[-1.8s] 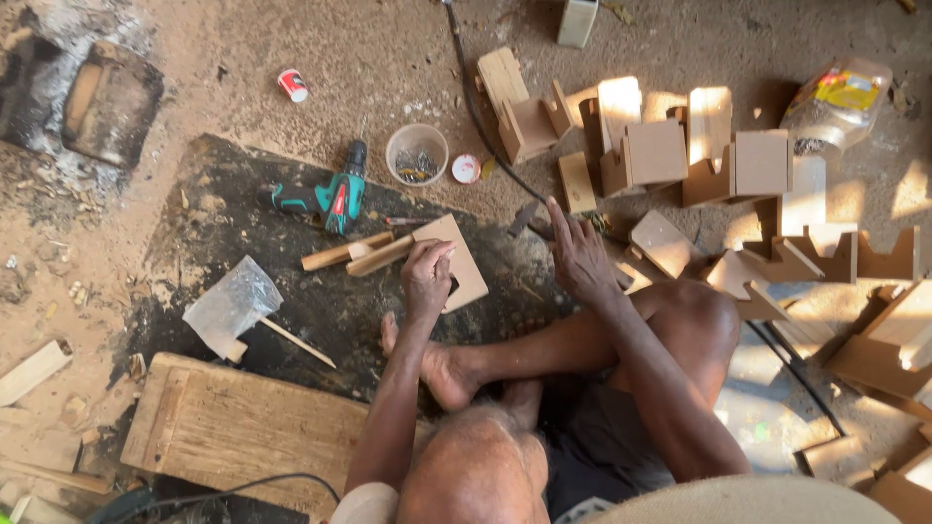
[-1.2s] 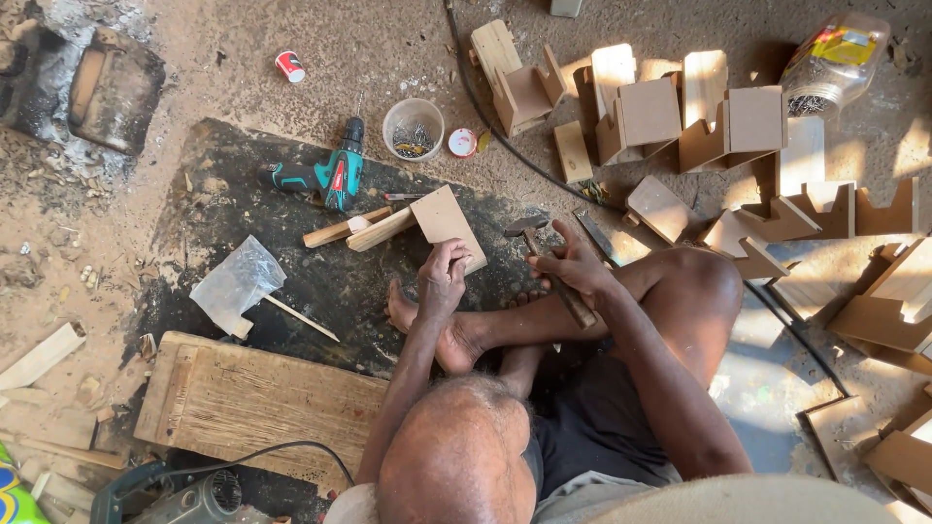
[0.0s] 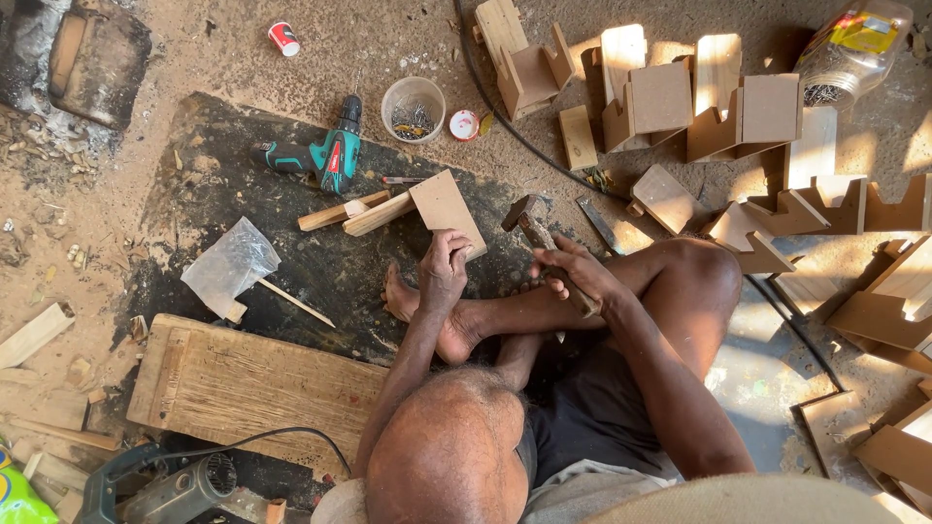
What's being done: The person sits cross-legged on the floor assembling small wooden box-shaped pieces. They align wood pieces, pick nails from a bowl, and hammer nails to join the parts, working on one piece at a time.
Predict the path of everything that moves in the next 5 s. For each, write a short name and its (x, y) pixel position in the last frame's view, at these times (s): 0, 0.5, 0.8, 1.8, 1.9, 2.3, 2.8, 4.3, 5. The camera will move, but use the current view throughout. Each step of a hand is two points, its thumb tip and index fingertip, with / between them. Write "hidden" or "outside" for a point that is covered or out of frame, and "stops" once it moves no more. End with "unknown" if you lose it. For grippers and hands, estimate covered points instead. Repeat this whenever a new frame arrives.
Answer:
hammer with wooden handle: (542, 242) (528, 244) (510, 252) (503, 252) (506, 247) (508, 245) (505, 249) (505, 250) (514, 244)
right hand: (540, 247)/(542, 251) (537, 275)/(549, 248) (530, 287)/(532, 241) (528, 285)/(523, 241) (526, 284)/(523, 240) (531, 284)/(530, 239) (528, 287)/(525, 243) (530, 286)/(526, 241) (530, 278)/(534, 233)

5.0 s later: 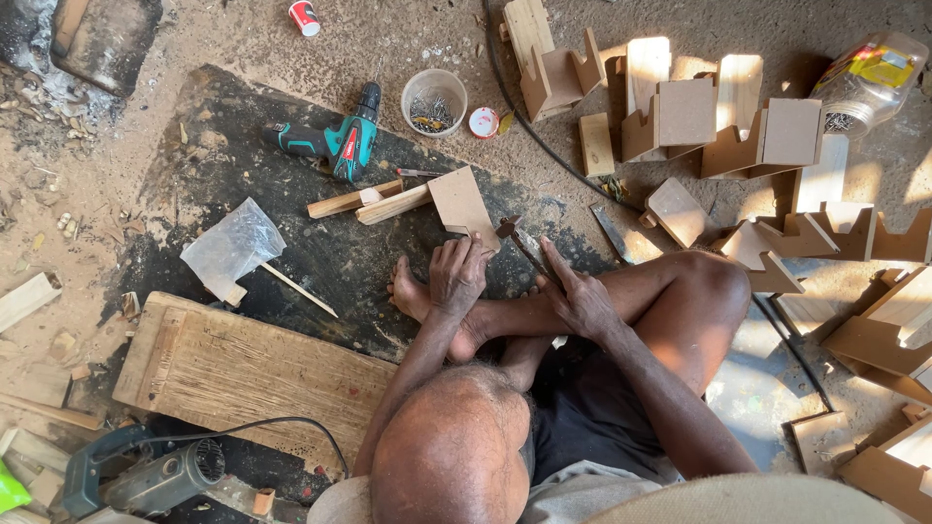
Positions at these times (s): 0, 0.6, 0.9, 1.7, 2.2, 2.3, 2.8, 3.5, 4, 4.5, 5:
hammer with wooden handle: (527, 247) (541, 257) (538, 255) (545, 268) (527, 276) (528, 276) (527, 278) (520, 245) (512, 251) (522, 247) (519, 243)
right hand: (541, 283)/(548, 238) (547, 281)/(554, 254) (544, 281)/(550, 255) (572, 289)/(570, 252) (570, 276)/(548, 257) (569, 275)/(548, 254) (562, 274)/(548, 253) (547, 282)/(536, 241) (542, 286)/(531, 247) (546, 282)/(540, 243) (544, 282)/(542, 241)

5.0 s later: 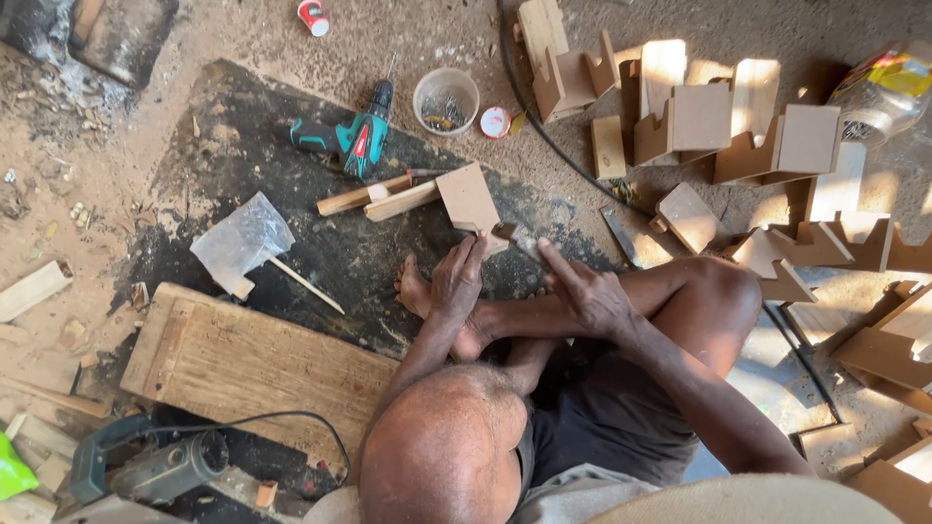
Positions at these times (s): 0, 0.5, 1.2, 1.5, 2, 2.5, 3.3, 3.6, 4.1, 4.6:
hammer with wooden handle: (524, 245) (518, 251) (522, 249) (521, 241) (522, 243) (523, 241) (543, 226) stops
left hand: (476, 255)/(479, 234) (478, 254)/(480, 236) (479, 254)/(480, 236) (466, 256)/(471, 235) (462, 261)/(463, 243) (463, 263)/(463, 247) (454, 108)/(447, 104) (447, 110)/(444, 110) (449, 100)/(446, 94) (439, 114)/(439, 101)
right hand: (549, 285)/(548, 243) (549, 283)/(544, 243) (545, 286)/(538, 246) (544, 275)/(544, 233) (543, 275)/(542, 233) (543, 274)/(540, 233) (557, 255)/(566, 218) stops

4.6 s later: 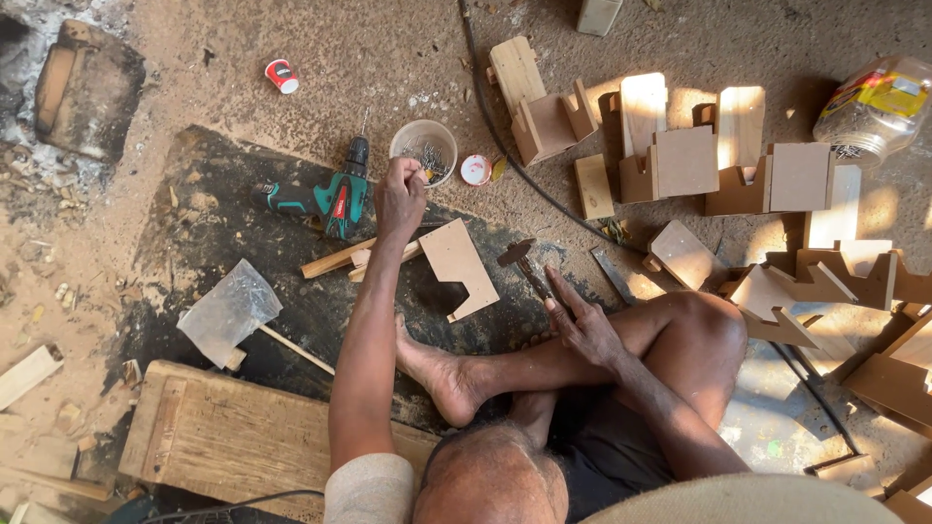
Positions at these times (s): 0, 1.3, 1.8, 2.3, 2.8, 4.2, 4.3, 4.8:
hammer with wooden handle: (530, 274) (529, 293) (524, 295) (520, 299) (514, 302) (497, 314) stops
left hand: (418, 171)/(418, 158) (457, 310)/(443, 288) (457, 310)/(443, 290) (457, 309)/(445, 290) (462, 306)/(452, 294) stops
right hand: (548, 305)/(553, 264) (545, 324)/(548, 278) (542, 326)/(544, 281) (542, 329)/(540, 285) (538, 333)/(536, 289) (527, 346)/(518, 310) stops

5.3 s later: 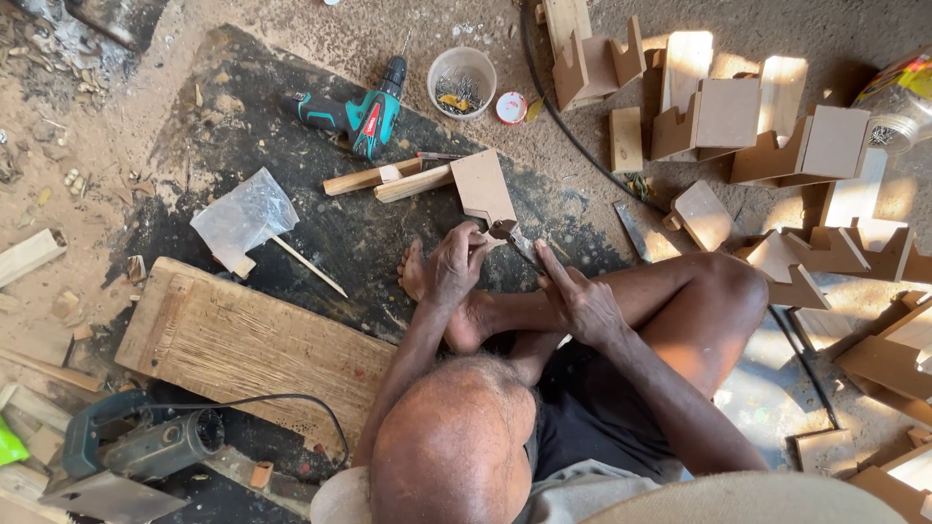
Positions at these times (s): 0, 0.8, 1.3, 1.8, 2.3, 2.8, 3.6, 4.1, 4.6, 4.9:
hammer with wooden handle: (521, 246) (522, 246) (519, 247) (510, 251) (525, 244) (509, 251) (510, 250) (576, 214) (572, 217) (567, 213)
wooden box-shaped holder with notched sides: (469, 189) (469, 190) (470, 190) (469, 190) (470, 189) (470, 189) (469, 190) (461, 199) (469, 220) (463, 221)
left hand: (487, 247)/(475, 225) (472, 251)/(477, 230) (472, 249)/(477, 227) (474, 247)/(478, 229) (485, 244)/(477, 230) (482, 243)/(477, 229) (476, 247)/(476, 230) (462, 227)/(461, 205) (476, 200)/(471, 181) (495, 266)/(430, 213)
right hand: (542, 285)/(543, 245) (541, 283)/(542, 241) (537, 286)/(537, 247) (537, 284)/(539, 246) (542, 284)/(541, 245) (542, 286)/(530, 252) (543, 283)/(530, 250) (583, 248)/(602, 208) (566, 253)/(598, 204) (552, 255)/(589, 203)

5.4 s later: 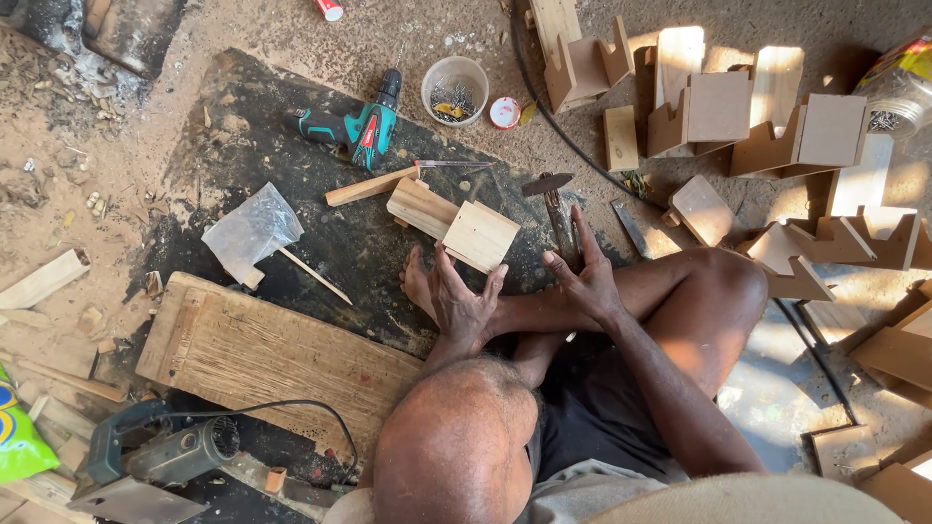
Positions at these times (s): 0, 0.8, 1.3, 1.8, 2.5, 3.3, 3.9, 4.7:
hammer with wooden handle: (558, 217) (556, 217) (573, 199) (548, 199) (539, 200) stops
left hand: (502, 269)/(437, 241) (502, 271)/(451, 227) (482, 281)/(499, 219) (493, 285)/(502, 225) (490, 279)/(490, 234) (488, 276)/(492, 224) (462, 98)/(454, 94) (451, 99)/(454, 92)
right hand: (545, 258)/(580, 205) (546, 256)/(579, 205) (549, 239)/(595, 193) (530, 239)/(564, 198) (519, 238)/(557, 198) (514, 236)/(551, 197) stops

